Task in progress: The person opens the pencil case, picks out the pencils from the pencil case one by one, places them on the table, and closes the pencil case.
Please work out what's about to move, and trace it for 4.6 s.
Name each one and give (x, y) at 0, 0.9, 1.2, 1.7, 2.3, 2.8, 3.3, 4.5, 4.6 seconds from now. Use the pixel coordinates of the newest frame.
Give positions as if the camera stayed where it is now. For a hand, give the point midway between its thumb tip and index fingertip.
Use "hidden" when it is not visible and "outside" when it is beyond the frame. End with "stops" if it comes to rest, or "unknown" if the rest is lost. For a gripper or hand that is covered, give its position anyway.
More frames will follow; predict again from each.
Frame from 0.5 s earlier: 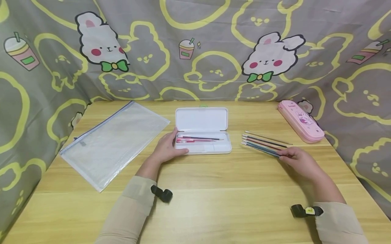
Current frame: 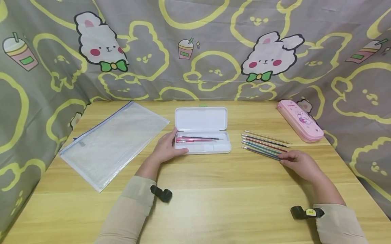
dark navy pencil: (200, 138) (200, 138) (200, 138) (200, 138) (200, 138) (201, 136) (211, 132) (265, 154) (266, 156)
right hand: (281, 160) (259, 145) (238, 136) (218, 136) (216, 138) (216, 137) (228, 136) (284, 162) (286, 163)

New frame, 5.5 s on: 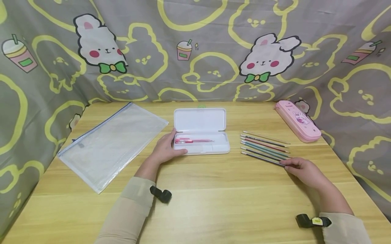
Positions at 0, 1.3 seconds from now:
right hand: (284, 167) (248, 135)

